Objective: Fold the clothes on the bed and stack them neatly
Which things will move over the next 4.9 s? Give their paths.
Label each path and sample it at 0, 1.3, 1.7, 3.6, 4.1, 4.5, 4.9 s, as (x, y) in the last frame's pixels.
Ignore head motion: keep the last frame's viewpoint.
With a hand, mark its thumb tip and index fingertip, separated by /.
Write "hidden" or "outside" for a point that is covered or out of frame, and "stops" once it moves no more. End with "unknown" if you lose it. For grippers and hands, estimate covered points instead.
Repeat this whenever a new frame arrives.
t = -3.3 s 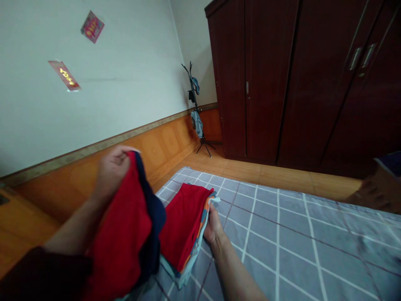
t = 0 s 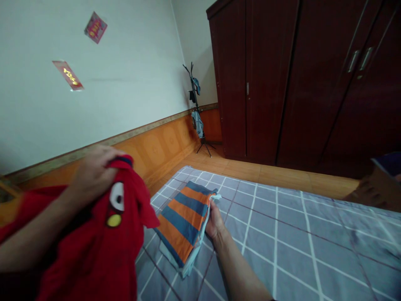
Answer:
red T-shirt with cartoon eyes: (107, 238) (191, 230) (191, 230) (157, 237) (186, 238) stops
orange and blue striped shirt: (183, 219) (183, 219) (187, 185) (181, 236) hidden hidden hidden
light blue shirt: (193, 253) (193, 253) (193, 253) (196, 221) (199, 192) (201, 194) (198, 192)
navy blue shirt: hidden hidden hidden (137, 231) (150, 227) stops
plain red shirt: (31, 209) (150, 226) (150, 226) hidden (135, 224) stops
left hand: (130, 174)/(138, 172) (202, 190)/(206, 191) (202, 190)/(204, 192) (177, 175)/(175, 172) (195, 209)/(201, 207) (193, 204)/(200, 196) (192, 206)/(202, 196)
right hand: (205, 197)/(195, 199) (204, 194)/(196, 194) (203, 195)/(197, 194) (205, 200)/(204, 199) (201, 201)/(199, 197) (202, 203)/(198, 198) (202, 203)/(197, 199)

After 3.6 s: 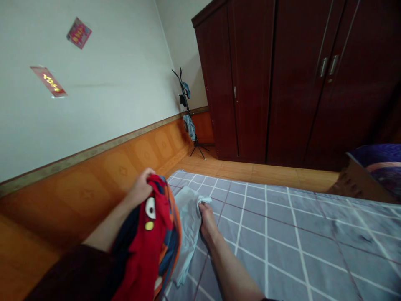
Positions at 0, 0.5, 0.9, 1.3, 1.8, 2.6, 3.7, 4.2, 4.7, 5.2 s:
red T-shirt with cartoon eyes: (145, 247) (178, 247) (176, 246) (177, 248) (176, 249) (175, 249) hidden (121, 144) (162, 225) (171, 239)
orange and blue striped shirt: (170, 242) hidden hidden hidden hidden hidden hidden hidden hidden (154, 238)
light blue shirt: (188, 226) (190, 195) (192, 196) (189, 195) (188, 195) (189, 197) hidden (167, 187) (164, 191) (155, 210)
navy blue shirt: (124, 242) (138, 241) (139, 241) (138, 242) (137, 244) (137, 243) hidden (132, 230) (155, 263) (194, 237)
plain red shirt: hidden (123, 234) (123, 232) (123, 233) (121, 235) (119, 235) hidden (83, 189) (101, 223) (113, 247)
left hand: (166, 180)/(165, 176) (187, 213)/(192, 211) (184, 208)/(191, 199) (184, 210)/(194, 199) (184, 211)/(190, 203) (183, 208)/(183, 208) unknown
right hand: (196, 203)/(196, 202) (193, 205)/(191, 200) (194, 206)/(189, 201) (194, 206)/(189, 203) (193, 207)/(188, 204) (194, 207)/(191, 204) (203, 203)/(203, 195) unknown

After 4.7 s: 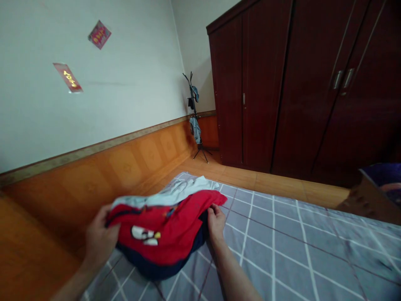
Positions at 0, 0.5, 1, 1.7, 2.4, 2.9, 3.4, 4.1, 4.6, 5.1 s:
red T-shirt with cartoon eyes: (169, 227) (174, 242) (175, 242) (176, 241) (169, 246) (173, 245) (186, 229) (195, 231) (209, 249) (260, 266)
orange and blue striped shirt: hidden (158, 240) (156, 241) (153, 244) (163, 232) (152, 248) stops
light blue shirt: (172, 192) (160, 210) (159, 214) (158, 212) (164, 206) (155, 218) stops
navy blue shirt: (160, 266) (193, 243) (189, 245) (186, 251) outside (184, 231) stops
plain red shirt: (110, 218) (118, 244) (116, 244) (111, 249) (91, 260) (115, 255) stops
left hand: (119, 215)/(117, 208) (119, 292)/(121, 279) (117, 290)/(121, 277) (115, 292)/(120, 277) (121, 253)/(126, 238) (121, 292)/(130, 267) (197, 225)/(195, 214) (191, 224)/(192, 237) (219, 258)/(222, 263) (220, 275)/(224, 244)

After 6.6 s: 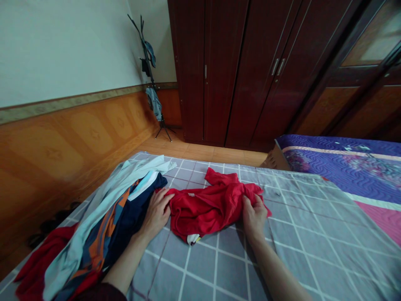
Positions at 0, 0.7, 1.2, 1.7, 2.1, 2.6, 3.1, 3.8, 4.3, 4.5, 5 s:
red T-shirt with cartoon eyes: (210, 207) (208, 208) (206, 208) (205, 207) (205, 207) (204, 207) (201, 207) (201, 206) (202, 216) (199, 230) (260, 265)
left hand: (167, 203)/(174, 195) (168, 209)/(173, 201) (165, 197)/(169, 193) (161, 194)/(162, 195) (162, 194)/(163, 196) (168, 200)/(167, 196) (160, 195)/(158, 194) (162, 195)/(160, 195) (150, 189)/(148, 185) (139, 168)/(136, 164) (222, 256)/(211, 239)
right hand: (245, 195)/(245, 192) (236, 197)/(234, 195) (230, 199)/(227, 198) (231, 213)/(217, 201) (222, 211)/(217, 197) (228, 201)/(226, 199) (220, 213)/(213, 203) (221, 205)/(217, 205) (248, 201)/(244, 205) (246, 231)/(255, 232) (346, 98)/(315, 108)

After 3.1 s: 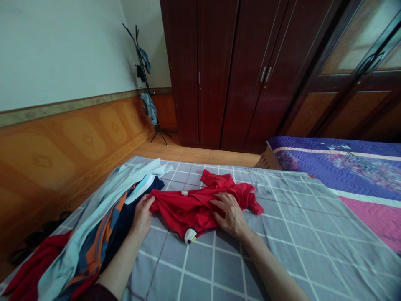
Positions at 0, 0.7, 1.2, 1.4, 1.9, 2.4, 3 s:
red T-shirt with cartoon eyes: (197, 207) (198, 206) (198, 213) (195, 222) (238, 214) (197, 254) (188, 266)
left hand: (157, 196)/(155, 196) (159, 197)/(157, 197) (147, 190)/(145, 186) (138, 169)/(135, 165) (214, 239)/(205, 227) outside/(232, 287) outside
right hand: (215, 211)/(209, 202) (216, 203)/(212, 204) (240, 196)/(236, 200) (238, 223)/(246, 224) (309, 105)/(289, 112) outside/(202, 249) outside

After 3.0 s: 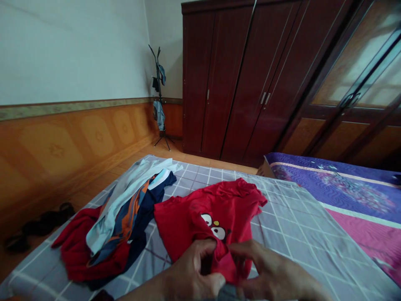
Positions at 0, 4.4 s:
red T-shirt with cartoon eyes: (212, 219) (224, 157)
right hand: (235, 280)/(223, 259) (345, 66)/(346, 74)

